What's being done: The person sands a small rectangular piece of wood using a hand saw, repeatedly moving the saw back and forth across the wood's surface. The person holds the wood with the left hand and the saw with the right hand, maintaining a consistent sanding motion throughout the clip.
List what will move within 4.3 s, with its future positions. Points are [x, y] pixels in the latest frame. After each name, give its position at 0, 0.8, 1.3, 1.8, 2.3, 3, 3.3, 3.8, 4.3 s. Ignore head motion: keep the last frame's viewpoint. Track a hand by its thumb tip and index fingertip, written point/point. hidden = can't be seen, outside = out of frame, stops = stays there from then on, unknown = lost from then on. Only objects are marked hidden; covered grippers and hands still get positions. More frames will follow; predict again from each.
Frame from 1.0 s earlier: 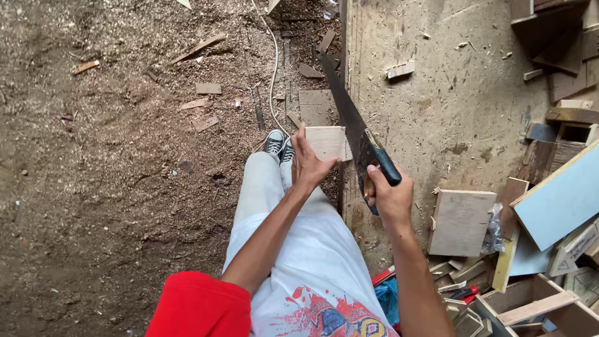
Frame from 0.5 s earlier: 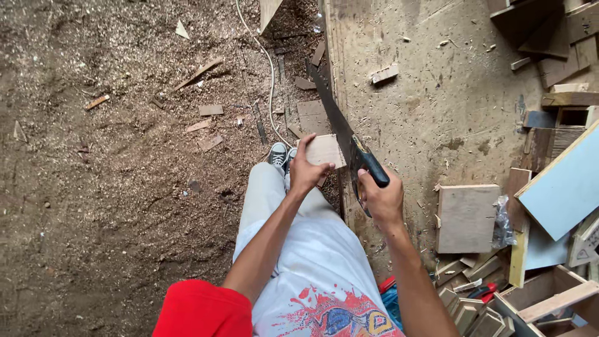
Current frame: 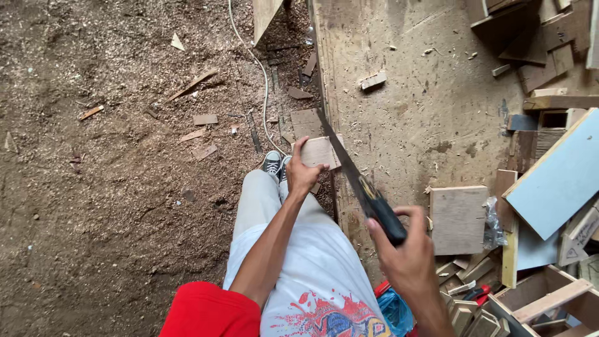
hand saw with black handle: [358, 183] [343, 154] [357, 182] [318, 141] [394, 147] [428, 154] [432, 149] [490, 145] [490, 145]
small rectangular piece of light wood: [319, 154] [322, 151] [320, 152] [295, 150] [316, 157] [345, 147] [337, 136] [353, 155] [377, 149]
left hand: [328, 165]/[306, 137] [331, 164]/[310, 137] [330, 161]/[310, 136] [297, 162]/[284, 150] [315, 151]/[300, 138] [338, 132]/[343, 140] [334, 132]/[331, 125] [355, 145]/[352, 135] [363, 131]/[370, 103]
right hand: [373, 223]/[392, 213] [349, 169]/[357, 156] [374, 210]/[386, 195] [342, 186]/[352, 176] [405, 197]/[420, 190] [403, 200]/[412, 205] [406, 201]/[422, 205] [360, 169]/[357, 164] [374, 195]/[376, 192]

